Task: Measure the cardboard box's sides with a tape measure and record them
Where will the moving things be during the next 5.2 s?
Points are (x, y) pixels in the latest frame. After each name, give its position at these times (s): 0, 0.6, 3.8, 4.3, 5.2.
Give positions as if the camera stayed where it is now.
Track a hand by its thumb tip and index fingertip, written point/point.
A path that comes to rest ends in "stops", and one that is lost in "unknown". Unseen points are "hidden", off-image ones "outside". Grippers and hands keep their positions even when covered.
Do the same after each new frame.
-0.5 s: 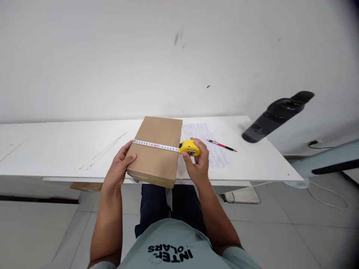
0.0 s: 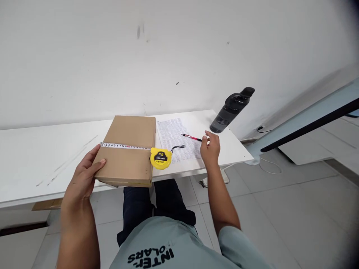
red and black pen: (194, 138) (205, 142) (208, 148) (208, 148) (201, 155)
right hand: (204, 138)/(203, 131) (206, 140)/(204, 138) (192, 147)/(200, 154) (192, 147)/(202, 154) (194, 147)/(194, 148)

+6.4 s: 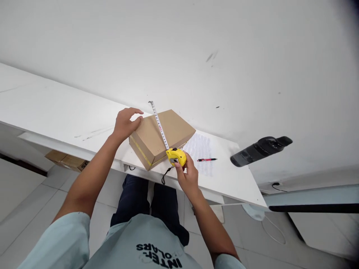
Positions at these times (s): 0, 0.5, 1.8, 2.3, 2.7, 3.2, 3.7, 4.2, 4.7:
brown cardboard box: (161, 137) (160, 135) (161, 132) (158, 132) (160, 131) (164, 129) stops
yellow tape measure: (177, 157) (204, 133) (187, 126) (188, 129) (190, 129) (203, 126) (207, 125) (203, 126) (206, 125)
left hand: (142, 118)/(142, 116) (158, 164)/(136, 139) (154, 150)/(153, 137) (167, 154)/(158, 138) (163, 150)/(157, 135) (158, 143)/(160, 135) (158, 143)/(161, 134) (158, 142)/(160, 135) (159, 142)/(158, 132)
right hand: (175, 165)/(180, 153) (214, 132)/(210, 128) (178, 128)/(192, 115) (181, 130)/(192, 119) (179, 130)/(194, 122) (193, 127)/(206, 121) (198, 127)/(209, 120) (193, 127)/(207, 120) (219, 161)/(215, 153)

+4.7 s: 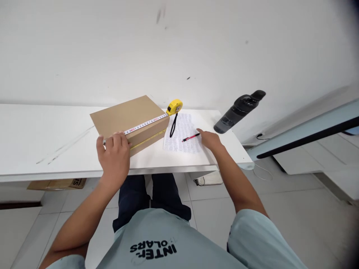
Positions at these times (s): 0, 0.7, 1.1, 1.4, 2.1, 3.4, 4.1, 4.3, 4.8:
brown cardboard box: (130, 124) (132, 122) (132, 122) (132, 123) (132, 126) (132, 129) (121, 132) (118, 132) (109, 142)
yellow tape measure: (174, 107) (176, 105) (177, 105) (176, 106) (174, 108) (162, 137) (165, 131) (167, 146) (171, 139)
red and black pen: (191, 137) (217, 151) (215, 148) (213, 149) (190, 145) (194, 143) stops
left hand: (129, 142)/(125, 132) (131, 143)/(129, 129) (132, 143)/(126, 129) (132, 143)/(129, 130) (127, 145)/(124, 135) (96, 113)/(100, 115) (78, 124)/(82, 131) (78, 139)/(84, 143) (81, 157)/(88, 156)
right hand: (202, 137)/(198, 130) (205, 142)/(201, 151) (202, 144)/(203, 153) (201, 145)/(203, 153) (195, 140)/(194, 133) (169, 133)/(155, 133) (158, 135)/(161, 125) (159, 153)/(162, 138) (163, 146)/(164, 133)

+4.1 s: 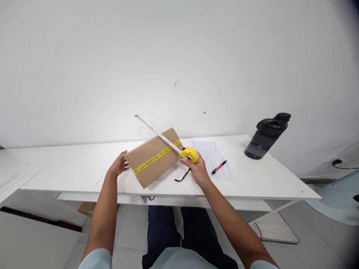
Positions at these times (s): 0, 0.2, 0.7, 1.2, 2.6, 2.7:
brown cardboard box: (154, 157) (152, 158) (146, 165) (145, 165) (148, 159) (148, 158)
yellow tape measure: (190, 155) (193, 167) (195, 160) (187, 150) (169, 157) (169, 156)
left hand: (128, 151)/(129, 157) (127, 162)/(130, 165) (128, 176)/(131, 176) (120, 151)/(129, 149) (138, 155)/(137, 147) (139, 155)/(137, 147)
right hand: (184, 157)/(186, 150) (186, 173)/(188, 161) (189, 166)/(189, 156) (182, 155)/(183, 147) (219, 160)/(214, 152) (228, 162)/(220, 155)

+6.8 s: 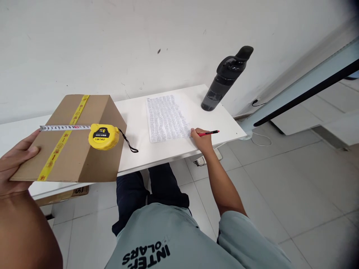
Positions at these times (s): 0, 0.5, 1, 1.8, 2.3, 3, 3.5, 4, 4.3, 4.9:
brown cardboard box: (74, 140) (71, 140) (70, 142) (68, 148) (63, 165) (55, 172) (58, 168) (56, 166) (49, 167) (82, 161)
yellow tape measure: (104, 137) (106, 135) (106, 136) (110, 138) (113, 144) (109, 146) (108, 145) (132, 153) (123, 173) (119, 155)
red and black pen: (206, 133) (205, 131) (206, 132) (206, 135) (206, 138) (180, 123) stops
left hand: (43, 151)/(40, 135) (43, 151)/(41, 133) (46, 150)/(42, 132) (42, 151)/(44, 135) (36, 160)/(46, 141) (30, 163)/(35, 151) (29, 162)/(38, 145) (28, 159)/(47, 145) (9, 168)/(32, 152) (49, 188)/(60, 172)
right hand: (192, 129)/(197, 137) (190, 130)/(197, 137) (192, 129)/(196, 137) (192, 132)/(197, 140) (191, 135)/(193, 142) (177, 144)/(181, 131) (112, 149)/(100, 141) (124, 159)/(131, 149) (115, 181)/(122, 168) (118, 163)/(117, 148)

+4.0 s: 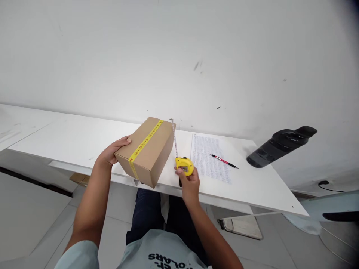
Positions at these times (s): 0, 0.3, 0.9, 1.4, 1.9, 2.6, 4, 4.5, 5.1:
brown cardboard box: (146, 151) (144, 150) (152, 155) (148, 160) (150, 158) (156, 158) (162, 155) (161, 160) (160, 150)
yellow tape measure: (184, 166) (170, 178) (180, 162) (174, 159) (176, 150) (185, 151) (192, 161) (191, 158) (212, 154)
left hand: (133, 140)/(138, 137) (124, 141)/(131, 137) (126, 162)/(128, 156) (119, 155)/(128, 145) (134, 159)/(133, 148) (138, 157)/(139, 148) (138, 152)/(137, 145) (121, 143)/(118, 137) (139, 173)/(129, 157)
right hand: (179, 168)/(182, 163) (164, 181)/(168, 175) (177, 168)/(182, 157) (170, 166)/(171, 154) (174, 156)/(179, 144) (180, 154)/(192, 146) (184, 163)/(193, 153) (186, 162)/(194, 152) (207, 158)/(224, 146)

